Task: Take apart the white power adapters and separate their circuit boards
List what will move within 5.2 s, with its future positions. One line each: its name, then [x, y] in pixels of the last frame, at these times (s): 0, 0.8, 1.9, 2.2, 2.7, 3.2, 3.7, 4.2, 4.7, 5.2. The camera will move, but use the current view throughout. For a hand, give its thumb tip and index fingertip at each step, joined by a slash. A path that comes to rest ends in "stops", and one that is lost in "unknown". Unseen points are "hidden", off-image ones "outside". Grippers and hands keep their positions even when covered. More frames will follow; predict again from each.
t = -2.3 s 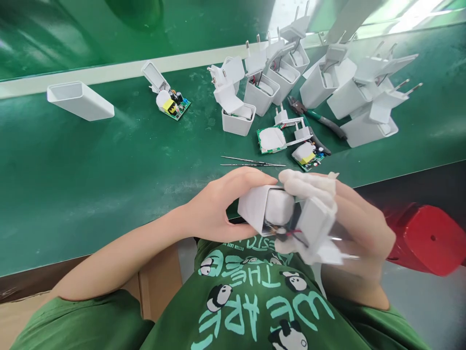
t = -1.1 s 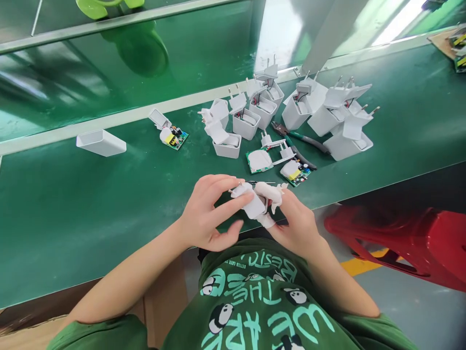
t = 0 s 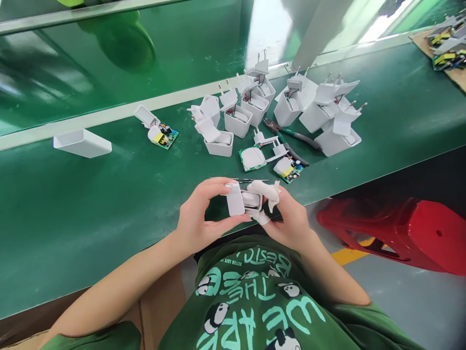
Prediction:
white power adapter with open plug cap: [246, 200] [251, 203] [255, 201] [253, 202] [253, 205] [252, 208] [260, 203] [247, 208] [238, 200] [233, 200]
left hand: [246, 223]/[231, 193] [258, 224]/[245, 196] [212, 217]/[208, 169] [186, 199]/[195, 171] [201, 204]/[212, 179] [208, 235]/[209, 180] [236, 240]/[232, 187] [250, 229]/[244, 185] [238, 208]/[230, 191] [234, 216]/[224, 200]
right hand: [258, 208]/[252, 192] [258, 213]/[252, 215] [258, 215]/[261, 224] [255, 216]/[258, 222] unknown

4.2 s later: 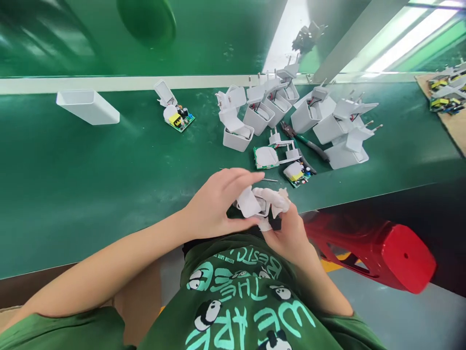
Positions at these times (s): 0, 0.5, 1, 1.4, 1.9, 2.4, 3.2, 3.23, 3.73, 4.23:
white power adapter with open plug cap: [255, 203] [246, 195] [242, 193] [223, 147] stops
white adapter casing: [88, 107] [88, 107] [88, 107] [88, 107] [79, 108] [109, 129] [79, 121] [69, 119] [130, 248] [128, 257]
circuit board with white plug cap: [307, 38] [307, 38] [307, 38] [307, 38] [307, 38] [217, 5] [136, 37] [133, 76] [139, 207] [147, 196]
left hand: [260, 223]/[267, 177] [251, 200]/[247, 182] [247, 207]/[239, 190] [225, 156]/[218, 134] [107, 105]/[41, 76] [122, 136]/[101, 102] [100, 131]/[60, 93] [93, 131]/[47, 94] [149, 245]/[108, 235] [155, 251]/[95, 243]
right hand: [260, 216]/[265, 193] [260, 212]/[250, 201] [268, 222]/[306, 191] [275, 224]/[311, 194] [299, 211]/[338, 176] outside outside outside [167, 203]/[150, 207] [141, 211]/[146, 192]

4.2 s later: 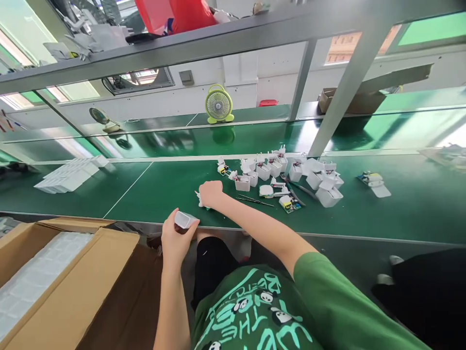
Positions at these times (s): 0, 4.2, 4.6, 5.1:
white adapter casing: [185, 221] [259, 209] [261, 218] [253, 208]
circuit board with white plug cap: [202, 197] [263, 199] [267, 212] [253, 205]
left hand: [196, 220]/[178, 208] [263, 218]/[263, 192] [260, 232]/[261, 195] [246, 203]/[242, 189]
right hand: [198, 201]/[202, 195] [268, 210]/[265, 188] [274, 221]/[262, 196] [260, 219]/[259, 197]

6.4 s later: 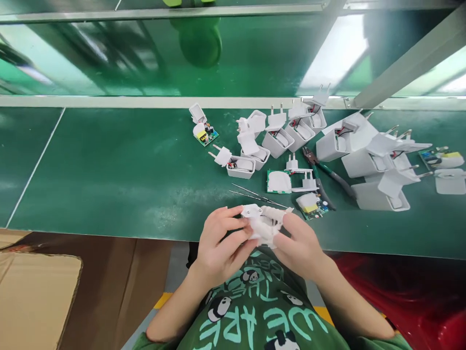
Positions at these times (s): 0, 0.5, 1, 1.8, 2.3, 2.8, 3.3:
white adapter casing: [261, 224] [269, 229] [252, 221] [249, 230] [251, 240] [264, 226] [263, 232]
left hand: [254, 237]/[254, 235] [216, 252]/[205, 231] [252, 255]/[230, 213] [253, 276]/[218, 217] [275, 261]/[248, 216] [211, 260]/[203, 218] [264, 264]/[243, 215]
right hand: [271, 231]/[266, 241] [282, 237]/[273, 253] [260, 239]/[259, 215] [262, 241]/[260, 224] [256, 230]/[236, 221] [273, 242]/[273, 253] [273, 229]/[256, 213]

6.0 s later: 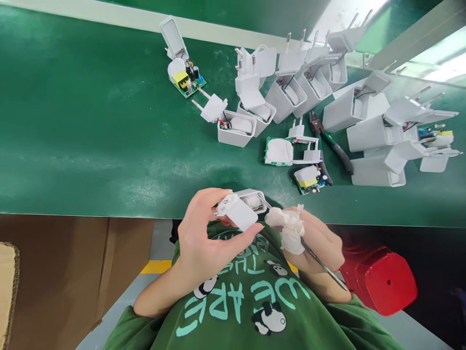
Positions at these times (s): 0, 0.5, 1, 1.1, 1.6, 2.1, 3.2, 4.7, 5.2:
metal tweezers: [304, 245] [306, 238] [312, 237] [313, 237] [311, 236] [322, 237] [323, 241] [273, 190] [273, 190]
left hand: [253, 221]/[235, 198] [252, 220]/[234, 197] [253, 220]/[237, 197] [253, 220]/[237, 197] [253, 219]/[237, 198] [253, 221]/[237, 197] [253, 221]/[237, 197] [245, 226]/[230, 196] [245, 224]/[229, 195]

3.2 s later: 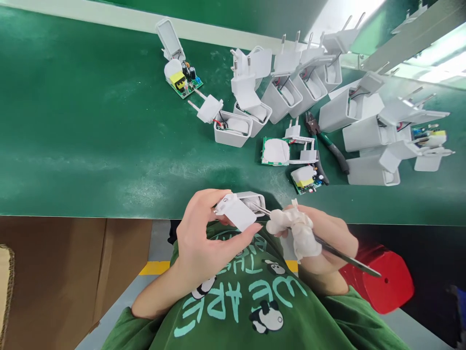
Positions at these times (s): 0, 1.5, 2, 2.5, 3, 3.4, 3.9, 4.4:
white adapter casing: [250, 205] [248, 205] [246, 205] [242, 197] [251, 173] stops
circuit board with white plug cap: [251, 205] [248, 205] [246, 205] [244, 197] [253, 175] stops
metal tweezers: [317, 240] [270, 190] stops
left hand: [250, 220]/[233, 197] [242, 226]/[226, 196] [241, 224]/[225, 195] [232, 209]/[221, 185] [273, 238]/[282, 222] [268, 237]/[288, 241] [209, 119]/[214, 123] outside
right hand: [286, 224]/[278, 234] [266, 241]/[272, 221] [263, 260]/[254, 218] [303, 268]/[288, 205] [290, 289]/[280, 192] [280, 292]/[252, 190] [319, 284]/[277, 198] unknown

